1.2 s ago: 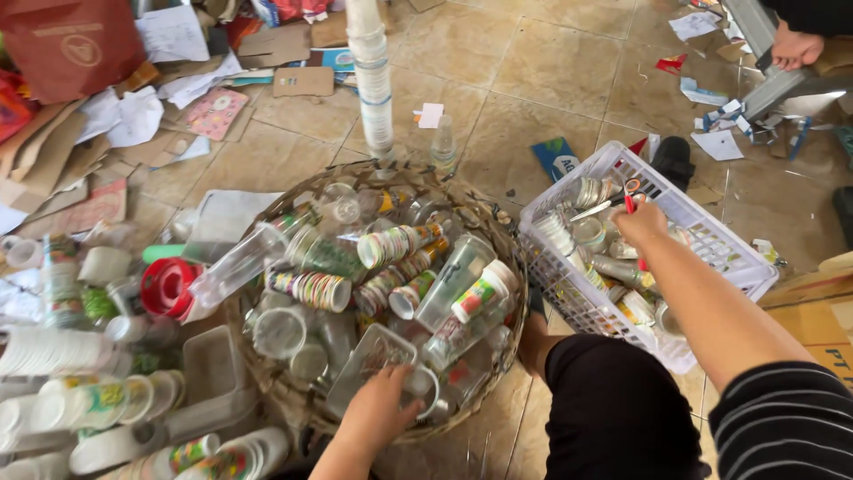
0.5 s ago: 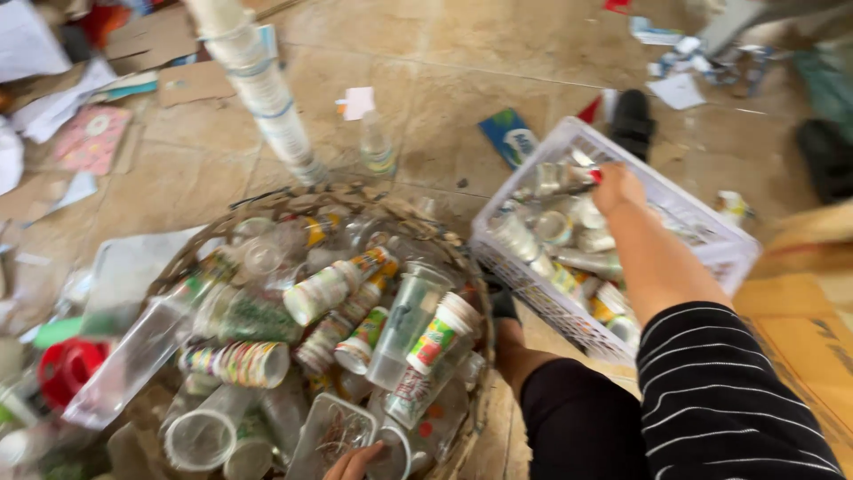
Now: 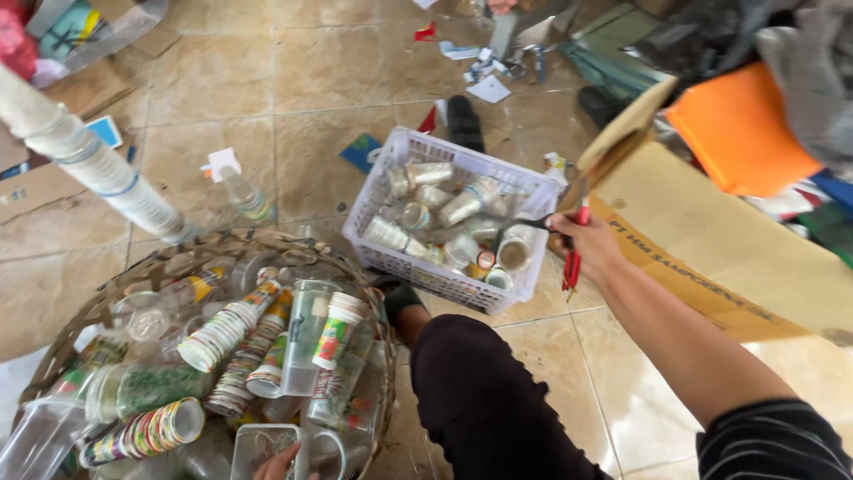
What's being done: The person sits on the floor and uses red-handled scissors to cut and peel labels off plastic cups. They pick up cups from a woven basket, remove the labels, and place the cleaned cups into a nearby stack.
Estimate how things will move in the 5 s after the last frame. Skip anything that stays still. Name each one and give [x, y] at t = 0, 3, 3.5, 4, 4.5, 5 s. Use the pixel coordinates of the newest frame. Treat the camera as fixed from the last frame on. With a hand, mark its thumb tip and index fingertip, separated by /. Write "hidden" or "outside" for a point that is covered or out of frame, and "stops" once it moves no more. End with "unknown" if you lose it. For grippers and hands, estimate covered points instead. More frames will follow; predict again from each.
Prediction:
red-handled scissors: [573, 240] [524, 305] [330, 268] [342, 260] [363, 419] [400, 411]
left hand: [319, 477]/[298, 442] outside outside outside outside outside
right hand: [557, 222]/[557, 219] [453, 243]/[434, 253] [325, 286]/[334, 277] [341, 277]/[349, 268] [373, 434]/[380, 425] [413, 410]/[413, 404]

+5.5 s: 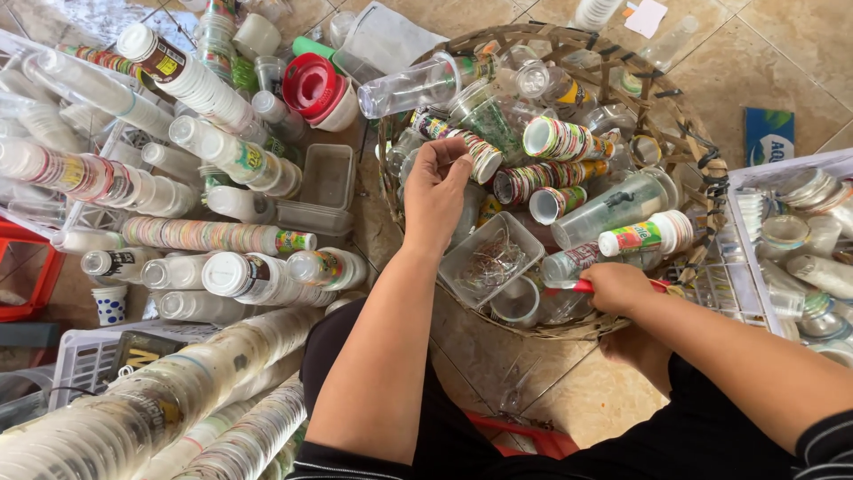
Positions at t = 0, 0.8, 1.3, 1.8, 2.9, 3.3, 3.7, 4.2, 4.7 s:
red-handled scissors: [586, 285] [600, 286] [681, 227] [665, 216] [574, 205] [571, 209] [563, 209] [568, 204] [572, 198]
clear Es Teh printed plastic cup: [565, 305] [572, 312] [609, 295] [593, 186] [555, 188] [552, 192] [542, 200] [552, 201] [565, 199]
left hand: [466, 156]/[464, 143] [477, 161]/[475, 153] [557, 281]/[559, 209] [579, 221]/[527, 152] [560, 205]/[479, 158] [555, 197]/[481, 160] [538, 197]/[479, 164] [545, 194]/[482, 172] [554, 201]/[483, 173]
right hand: [593, 302]/[587, 289] [602, 297]/[596, 289] [649, 248]/[648, 247] [695, 170]/[647, 152] [577, 218]/[576, 156] [573, 221]/[572, 165] [567, 227]/[570, 165] [570, 216]/[574, 162] [573, 213]/[571, 166]

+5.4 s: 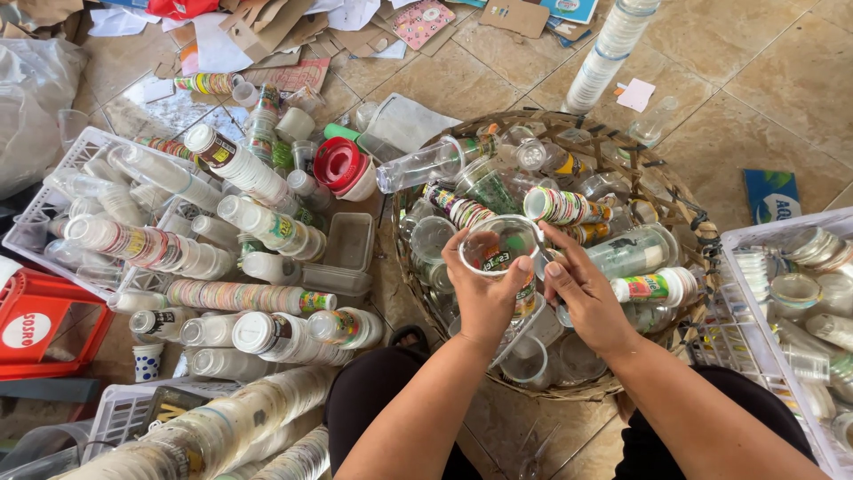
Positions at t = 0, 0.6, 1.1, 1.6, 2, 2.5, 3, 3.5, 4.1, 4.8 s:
red-handled scissors: [548, 256] [529, 271] [528, 273] [526, 274] [531, 284] [545, 334] [548, 332] [551, 330] [544, 318] [536, 305]
clear Es Teh printed plastic cup: [504, 259] [480, 270] [471, 271] [481, 276] [478, 280] [482, 301] [486, 307] [486, 313] [465, 292] [466, 298]
left hand: [531, 261]/[466, 232] [511, 282]/[447, 246] [501, 287]/[440, 249] [511, 292]/[447, 252] [504, 295]/[445, 253] [510, 313]/[442, 265] [506, 322]/[451, 274] [502, 336]/[458, 275] [497, 322]/[438, 258] [494, 329]/[443, 264]
right hand: [554, 263]/[545, 224] [534, 278]/[518, 245] [530, 286]/[512, 251] [534, 279]/[516, 248] [535, 279]/[514, 251] [534, 298]/[516, 266] [528, 304]/[510, 266] [536, 296]/[512, 265] [531, 312]/[514, 272] [523, 313]/[505, 283]

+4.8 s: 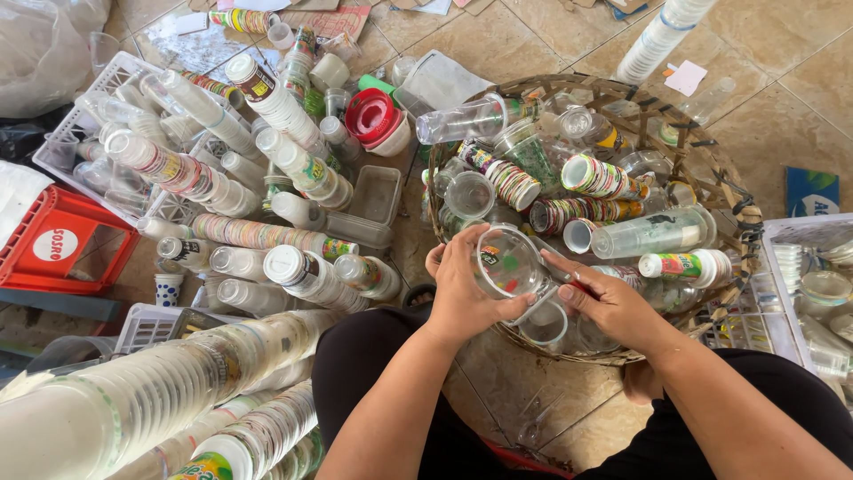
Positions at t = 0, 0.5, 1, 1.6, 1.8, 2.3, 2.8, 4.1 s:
red-handled scissors: [573, 281] [570, 270] [568, 275] [602, 307] [584, 300] [565, 279] [564, 283] [571, 281]
left hand: [532, 299]/[487, 228] [532, 290]/[481, 229] [529, 290]/[481, 226] [517, 279]/[486, 225] [506, 268]/[478, 224] [525, 281]/[487, 225] stops
right hand: [559, 288]/[542, 256] [568, 271]/[552, 245] [568, 284]/[550, 249] [584, 262]/[573, 257] [587, 267]/[564, 270] [565, 279]/[551, 250] [565, 287]/[554, 247] [572, 288]/[560, 253]

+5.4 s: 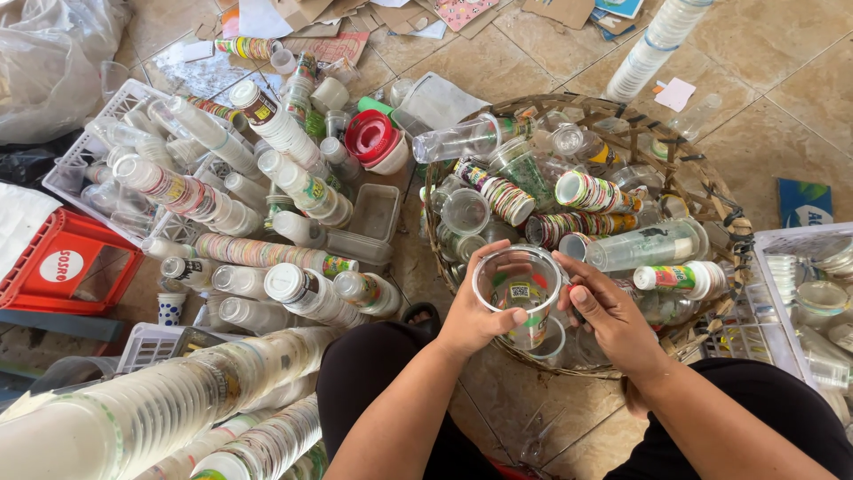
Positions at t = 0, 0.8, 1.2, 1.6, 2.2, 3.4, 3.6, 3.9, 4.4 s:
red-handled scissors: [574, 284] [574, 284] [587, 306] [580, 306] [582, 306] [572, 289] stops
clear Es Teh printed plastic cup: [518, 293] [517, 293] [519, 306] [516, 306] [515, 304] [509, 277] [508, 280] stops
left hand: [529, 320]/[505, 241] [522, 323]/[506, 243] [515, 333]/[516, 251] [514, 334]/[515, 252] [513, 330]/[515, 250] [531, 305]/[483, 235] [531, 311]/[487, 237] [529, 316]/[493, 237] [523, 319]/[496, 239]

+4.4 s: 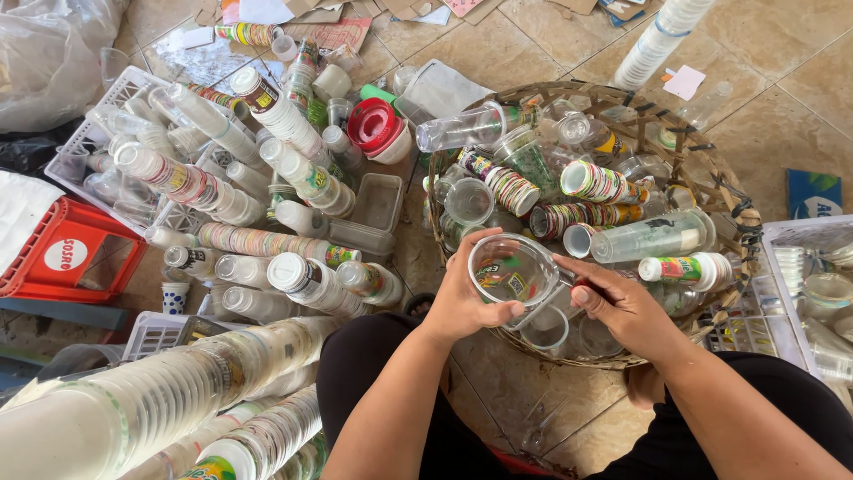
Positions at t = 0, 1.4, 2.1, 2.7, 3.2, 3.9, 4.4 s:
red-handled scissors: [580, 283] [569, 278] [572, 278] [572, 276] [571, 276] [589, 298] [593, 300]
clear Es Teh printed plastic cup: [510, 276] [508, 273] [506, 273] [508, 279] [510, 287] [515, 293] [522, 298]
left hand: [526, 312]/[500, 231] [524, 306]/[490, 219] [527, 308]/[497, 229] [528, 309]/[504, 235] [524, 309]/[509, 237] [520, 319]/[514, 243] [517, 317]/[520, 249]

